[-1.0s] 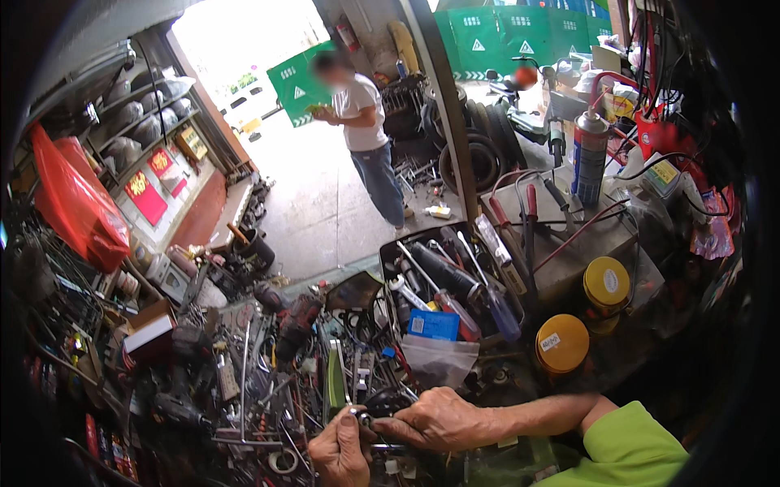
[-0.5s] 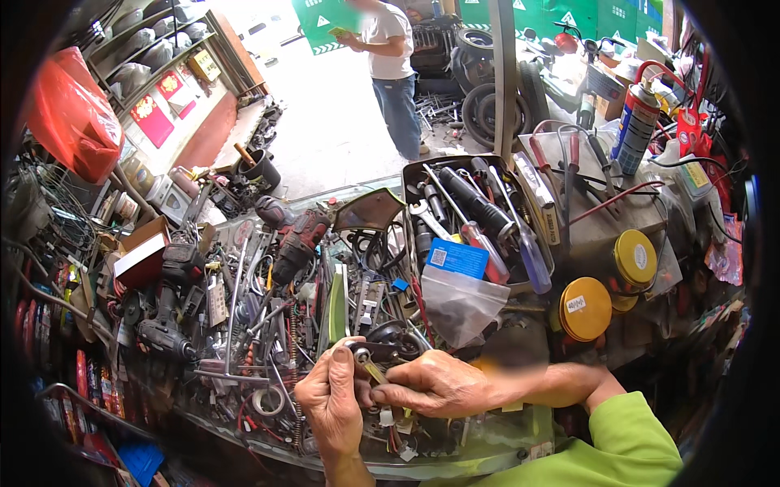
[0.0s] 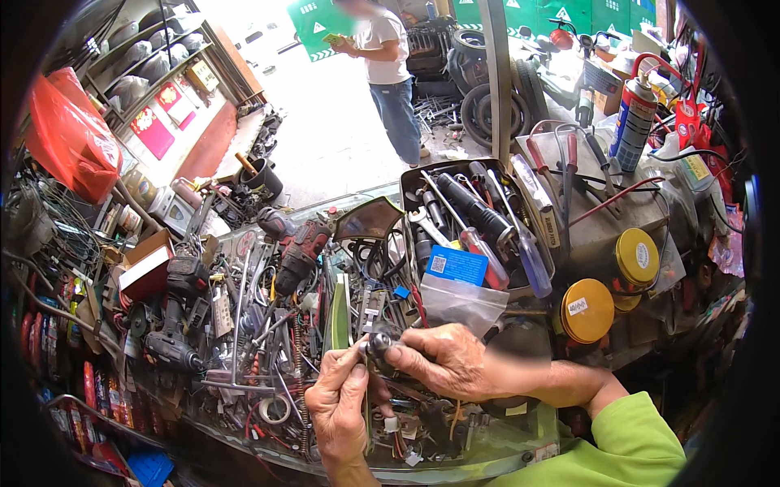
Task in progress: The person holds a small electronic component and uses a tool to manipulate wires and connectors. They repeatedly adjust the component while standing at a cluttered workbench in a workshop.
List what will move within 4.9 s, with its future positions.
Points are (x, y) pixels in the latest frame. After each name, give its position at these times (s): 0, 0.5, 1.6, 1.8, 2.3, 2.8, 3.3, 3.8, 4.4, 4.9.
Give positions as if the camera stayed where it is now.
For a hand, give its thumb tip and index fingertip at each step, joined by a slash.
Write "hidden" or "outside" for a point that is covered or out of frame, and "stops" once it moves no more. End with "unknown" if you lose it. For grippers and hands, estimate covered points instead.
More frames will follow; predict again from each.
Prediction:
small metal ratchet wrench: (372, 368) (380, 389) (371, 382) (370, 384) (376, 362) (372, 352) (361, 360) (357, 360) (381, 357) (380, 360)
dark cylindrical component with metal tip: (383, 347) (391, 338) (439, 325) (438, 326) (432, 328) (418, 328) (419, 326) (421, 331) (427, 327) (426, 338)
left hand: (361, 367)/(367, 343) (376, 356)/(374, 339) (363, 364)/(346, 325) (358, 358)/(328, 324) (370, 342)/(358, 322) (370, 353)/(369, 333) (366, 354)/(357, 338) (366, 350)/(360, 328) (395, 361)/(383, 334) (393, 359)/(379, 338)
right hand: (392, 354)/(412, 363) (389, 351)/(409, 349) (404, 339)/(403, 323) (403, 341)/(402, 324) (401, 340)/(408, 327) (397, 340)/(400, 324) (402, 340)/(403, 324) (401, 345)/(404, 328) (406, 346)/(402, 329) (406, 351)/(406, 332)

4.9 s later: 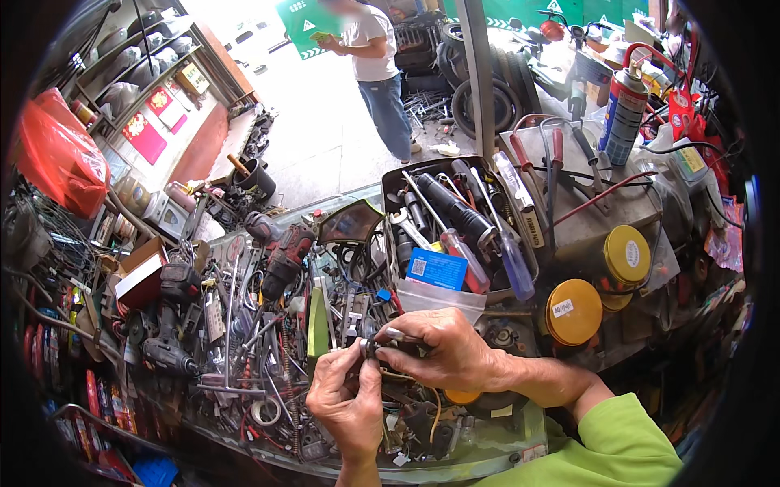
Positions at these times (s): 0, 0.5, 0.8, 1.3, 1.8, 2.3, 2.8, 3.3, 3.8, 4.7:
small metal ratchet wrench: (361, 363) (368, 358) (369, 363) (355, 359) (356, 372) (370, 404) (376, 404) (380, 403) (381, 399) (380, 389)
dark cylindrical component with metal tip: (405, 342) (407, 338) (406, 334) (392, 326) (380, 354) (390, 355) (393, 356) (396, 354) (393, 349) (398, 346)
left hand: (374, 362)/(359, 342) (383, 362)/(365, 341) (382, 356)/(366, 342) (360, 355)/(355, 347) (358, 367)/(349, 351) (357, 357)/(366, 359) (356, 355)/(367, 364) (358, 359)/(372, 351) (359, 361)/(361, 339) (359, 352)/(363, 350)
right hand: (385, 355)/(385, 336) (384, 352)/(384, 333) (385, 353)/(389, 335) (395, 336)/(396, 341) (383, 366)/(380, 348) (390, 370)/(390, 352) (392, 367)/(396, 345) (395, 366)/(398, 345) (396, 360)/(399, 338) (393, 352)/(399, 331)

